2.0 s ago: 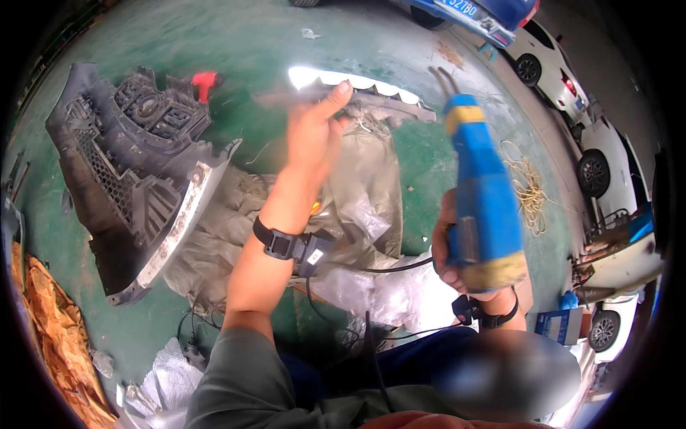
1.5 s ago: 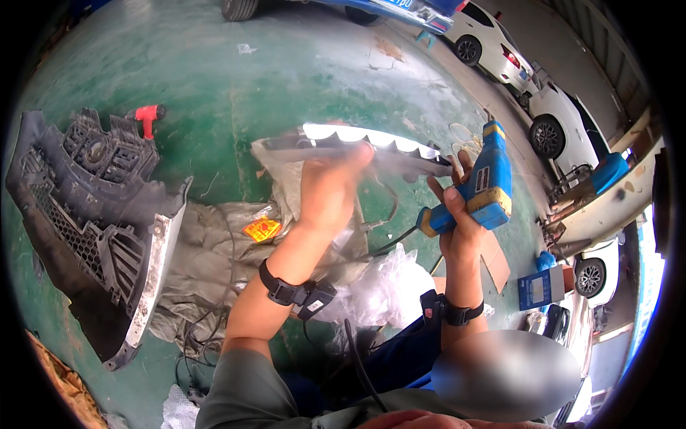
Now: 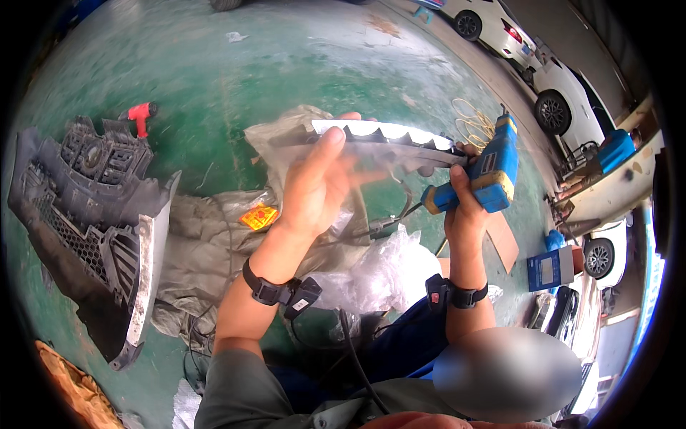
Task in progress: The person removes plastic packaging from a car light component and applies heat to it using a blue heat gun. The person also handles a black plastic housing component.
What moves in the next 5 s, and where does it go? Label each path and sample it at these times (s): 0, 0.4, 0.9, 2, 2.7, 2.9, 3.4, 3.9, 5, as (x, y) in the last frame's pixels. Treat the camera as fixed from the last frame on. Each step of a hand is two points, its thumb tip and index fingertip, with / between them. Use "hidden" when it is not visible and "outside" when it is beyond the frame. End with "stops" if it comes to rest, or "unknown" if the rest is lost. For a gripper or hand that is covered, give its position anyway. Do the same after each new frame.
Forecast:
long car light assembly: (366, 145) (304, 105) (298, 149) (292, 156) (293, 157) (292, 156) (288, 154) (292, 124) (291, 128)
blue heat gun: (491, 172) (494, 183) (420, 233) (419, 244) (416, 241) (415, 239) (409, 236) (394, 232) (395, 237)
left hand: (331, 130)/(359, 115) (262, 100)/(288, 78) (279, 116)/(298, 122) (299, 130)/(304, 138) (301, 129)/(302, 138) (302, 127)/(301, 139) (298, 124)/(299, 136) (264, 110)/(282, 99) (261, 112)/(282, 97)
right hand: (451, 170)/(471, 148) (445, 240)/(458, 177) (400, 285)/(416, 259) (412, 284)/(424, 258) (410, 280)/(422, 251) (406, 280)/(419, 249) (395, 274)/(408, 244) (379, 275)/(386, 253) (386, 278)/(393, 255)

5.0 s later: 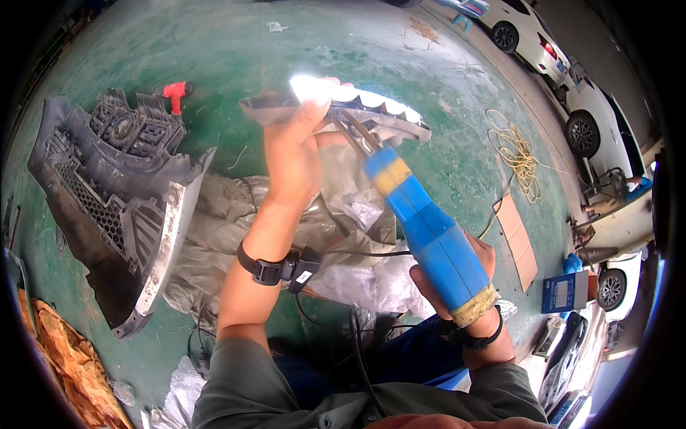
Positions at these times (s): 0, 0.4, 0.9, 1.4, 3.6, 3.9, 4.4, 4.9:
right hand: (416, 272)/(425, 250) (417, 272)/(426, 251) (415, 274)/(424, 254) (416, 275)/(425, 255) (413, 276)/(419, 259) stops

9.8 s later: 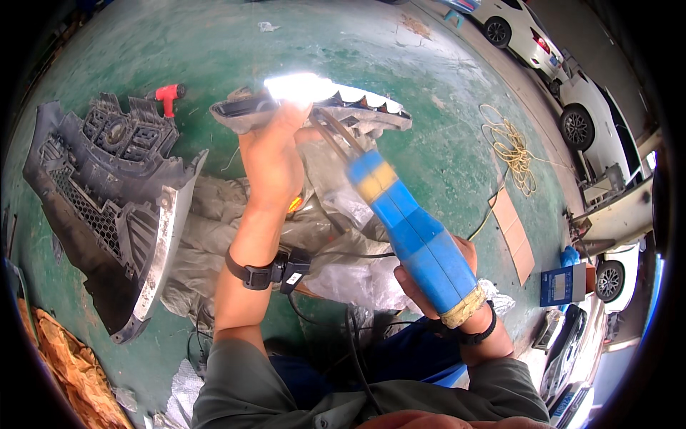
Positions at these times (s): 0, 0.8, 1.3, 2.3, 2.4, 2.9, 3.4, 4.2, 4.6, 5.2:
right hand: (402, 273)/(408, 259) (402, 273)/(407, 259) (402, 270)/(410, 258) (402, 273)/(406, 255) (401, 273)/(405, 254) (395, 270)/(393, 254) (396, 275)/(399, 260) (398, 278)/(404, 258) (406, 275)/(414, 264) (406, 267)/(416, 244)

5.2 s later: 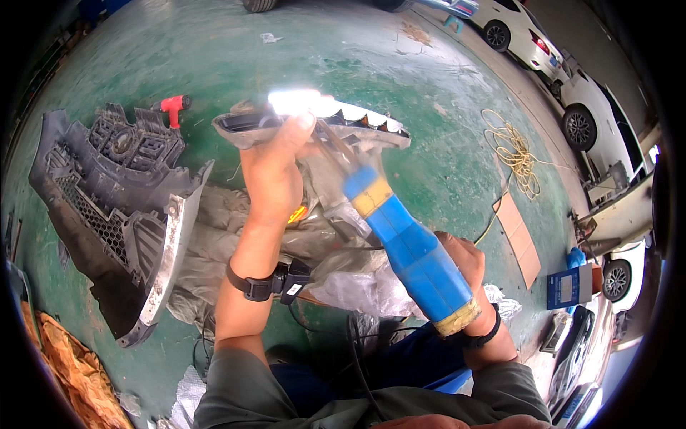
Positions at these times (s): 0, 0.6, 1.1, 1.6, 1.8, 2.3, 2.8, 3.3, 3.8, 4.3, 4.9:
long car light assembly: (313, 121) (323, 124) (312, 116) (316, 133) (311, 134) (320, 146) (371, 170) (389, 169) (411, 189) (396, 181) (412, 189)
blue heat gun: (411, 245) (508, 207) (405, 196) (356, 267) stops
left hand: (298, 114)/(305, 97) (291, 106)/(314, 92) (262, 96)/(293, 82) (268, 120)/(307, 90) (271, 142)/(309, 91) (293, 160)/(325, 111) (368, 153)/(390, 141) (384, 156)/(403, 137) (411, 192)/(421, 158) (399, 171)/(402, 150) (411, 186)/(415, 153)
right hand: (408, 272)/(417, 248) (453, 242)/(466, 219) (398, 220)/(410, 210) (363, 292)/(369, 275) (367, 289)/(371, 274) (414, 217)/(440, 175) (368, 237)/(383, 199) (385, 223)/(393, 212) (423, 230)/(390, 202) (422, 206)/(393, 186) (454, 187)/(396, 199)

